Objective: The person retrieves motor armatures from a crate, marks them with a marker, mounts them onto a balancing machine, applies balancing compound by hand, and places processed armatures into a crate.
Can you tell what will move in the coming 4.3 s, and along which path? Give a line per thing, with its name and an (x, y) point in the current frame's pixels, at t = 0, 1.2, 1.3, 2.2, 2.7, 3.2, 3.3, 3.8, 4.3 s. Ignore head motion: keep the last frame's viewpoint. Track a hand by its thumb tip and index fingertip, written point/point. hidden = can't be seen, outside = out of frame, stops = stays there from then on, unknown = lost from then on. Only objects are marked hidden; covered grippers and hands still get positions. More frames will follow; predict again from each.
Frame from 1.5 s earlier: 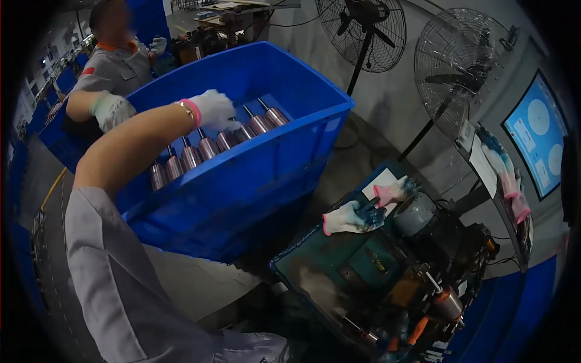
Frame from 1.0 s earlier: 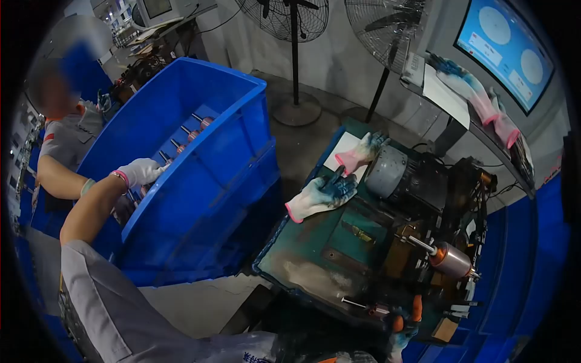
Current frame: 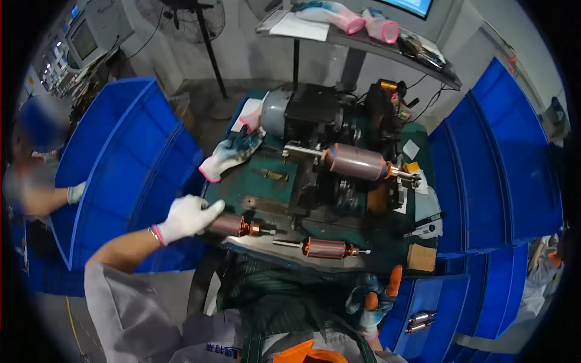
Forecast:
copper-wound motor armature: (227, 225) (240, 233) stops
copper-wound motor armature: (357, 162) (357, 162) (357, 162) (357, 162) (366, 162) (368, 160) (368, 161) (370, 163) (362, 159)
left hand: (220, 204)/(203, 217) (304, 243)/(321, 254) (305, 242)/(320, 254) (331, 275)/(326, 285) (361, 172)/(356, 146) (361, 169)/(357, 144) (361, 171)/(356, 145) (354, 178)/(360, 149) (365, 209)/(360, 206)
right hand: (364, 299)/(391, 267) (315, 271)/(318, 252) (313, 269)/(315, 254) (330, 285)/(333, 269) (389, 235)/(389, 230) (378, 193)/(393, 177) (376, 196)/(389, 176) (385, 198)/(397, 177) (384, 206)/(388, 190)

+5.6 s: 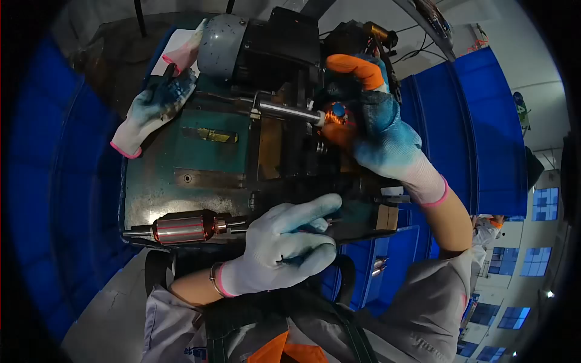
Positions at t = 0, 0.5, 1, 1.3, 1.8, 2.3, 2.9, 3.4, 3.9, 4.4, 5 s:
copper-wound motor armature: (354, 121) (361, 131) stops
black and white marker pen: (394, 199) (394, 199) (257, 269) (245, 269) (260, 268) (399, 186) stops
lump of blue balancing putty: (292, 259) (255, 290) hidden hidden hidden (248, 290) hidden hidden hidden (316, 289) (324, 271)
left hand: (327, 254)/(335, 238) (267, 284)/(265, 269) (190, 242)/(181, 218) (192, 243)/(180, 217) (189, 242)/(178, 218) (279, 290)/(268, 257) (336, 308)/(356, 260) (310, 258)/(307, 256) (319, 260)/(313, 262) (329, 294)/(332, 270) (361, 304)/(374, 261)
right hand: (333, 131)/(332, 69) (409, 217)/(412, 204) (251, 260)/(240, 240) (241, 256)/(228, 238) (264, 256)/(250, 232) (375, 208)/(378, 202) (303, 312)/(304, 256) (300, 283)/(324, 257) (324, 282)/(320, 265) (328, 283)/(357, 266) (356, 312)/(396, 256)

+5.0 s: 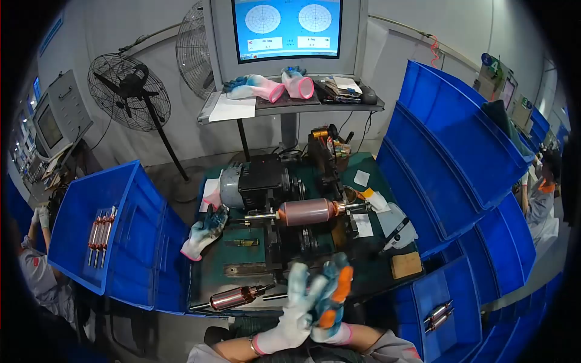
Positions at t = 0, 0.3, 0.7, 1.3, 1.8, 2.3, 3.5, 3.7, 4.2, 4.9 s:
lump of blue balancing putty: (292, 293) (294, 288) (298, 281) hidden hidden hidden hidden (302, 309) (299, 312) (294, 316)
left hand: (317, 311)/(320, 280) (299, 302)/(308, 303) (299, 299)/(302, 275) (315, 254)/(297, 227) (309, 250)/(291, 229) (309, 250)/(293, 231) (310, 307)/(316, 296) (294, 298)/(309, 284) (340, 317)/(345, 280) (286, 304)/(298, 303)
right hand: (306, 312)/(327, 271) (316, 311)/(307, 295) (301, 223)/(296, 212) (279, 175)/(278, 169) (288, 204)/(286, 199) (310, 216)/(289, 205) (312, 324)/(296, 285) (416, 246)/(416, 238) (368, 275)/(366, 254) (308, 326)/(295, 303)

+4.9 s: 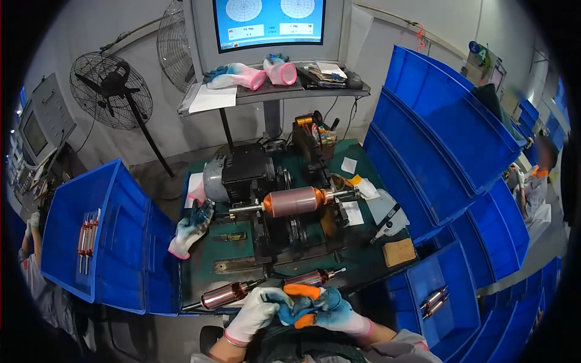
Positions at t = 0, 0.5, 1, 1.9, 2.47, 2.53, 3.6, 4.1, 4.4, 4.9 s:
copper-wound motor armature: (293, 201) (293, 201) (293, 201) (293, 201) (293, 201) (293, 201) (238, 267) (274, 278) (291, 291) (298, 283)
copper-wound motor armature: (304, 280) (304, 280) (304, 280) (304, 280) (304, 280) (304, 280) (300, 194) (293, 202) stops
lump of blue balancing putty: (287, 312) (287, 296) (300, 305) hidden hidden hidden hidden hidden hidden hidden
left hand: (278, 301)/(291, 298) (297, 301)/(292, 284) (290, 303)/(304, 297) (258, 312)/(251, 264) (278, 310)/(284, 270) (270, 309)/(278, 269) (232, 259)/(245, 247) (297, 292)/(266, 262) (310, 295)/(284, 270) (276, 308)/(298, 268)
right hand: (303, 322)/(288, 299) (299, 306)/(299, 292) (305, 310)/(297, 287) (317, 316)/(296, 305) (299, 311)/(308, 272) (298, 314)/(302, 272) (298, 212)/(300, 187) (283, 296)/(274, 250) (303, 313)/(298, 271) (321, 334)/(316, 322)

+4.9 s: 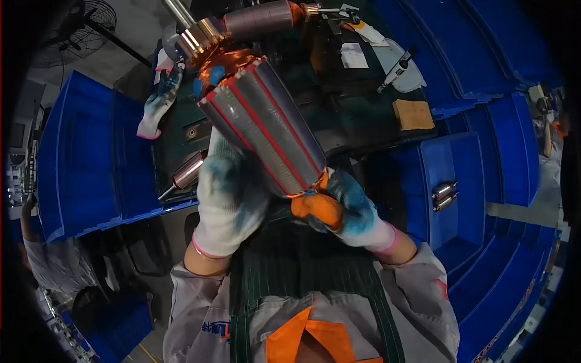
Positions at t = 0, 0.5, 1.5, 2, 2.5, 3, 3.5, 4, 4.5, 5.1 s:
copper-wound motor armature: (188, 171) (188, 171) (188, 171) (188, 171) (237, 168) (290, 145) (291, 149) (294, 150) (296, 141) (294, 149)
copper-wound motor armature: (265, 127) (307, 150) (357, 139) (447, 222) (445, 210) stops
black and white marker pen: (397, 70) (397, 70) (397, 70) (397, 70) (397, 70) (411, 111) (348, 149) (418, 82) (400, 71) (400, 71)
left hand: (183, 155)/(257, 95) (322, 156)/(346, 133) (402, 126)/(395, 119) (211, 163)/(194, 138) (242, 181)/(226, 153) (287, 153)/(277, 123) (289, 150)/(278, 121) (297, 152)/(286, 122) (300, 158)/(292, 117) (280, 150)/(288, 127)
right hand: (302, 214)/(295, 193) (357, 161)/(328, 112) (394, 173)/(398, 136) (447, 215)/(444, 217) (466, 158)/(480, 145) (387, 103)/(384, 92) (346, 144)/(336, 137) (406, 86)/(410, 83) (410, 81)/(412, 65) (284, 138)/(273, 97)

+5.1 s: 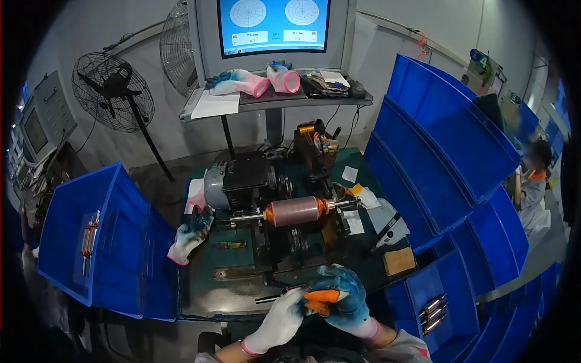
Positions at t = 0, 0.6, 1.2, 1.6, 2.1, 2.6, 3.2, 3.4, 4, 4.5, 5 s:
copper-wound motor armature: (295, 211) (295, 211) (302, 209) (302, 210) (301, 209) (294, 212) (294, 212) (291, 213) (282, 208) (280, 211) (286, 217)
lump of blue balancing putty: (303, 307) hidden hidden hidden hidden hidden (277, 304) (273, 303) (265, 301) hidden hidden
left hand: (310, 308)/(313, 293) (318, 303)/(320, 289) (299, 224)/(293, 197) (295, 225)/(291, 199) (301, 225)/(294, 212) (302, 295)/(306, 293) (292, 304)/(299, 279) (287, 302)/(295, 278) (282, 301)/(283, 289) (272, 300)/(266, 267) (271, 332)/(251, 286)
right hand: (313, 301)/(312, 282) (326, 304)/(329, 288) (336, 226)/(344, 214) (325, 233)/(329, 210) (330, 230)/(328, 215) (315, 295)/(307, 279) (284, 198)/(270, 192) (277, 216)/(268, 205) (275, 217)/(259, 194) (271, 206)/(261, 185) (287, 252)/(284, 229)

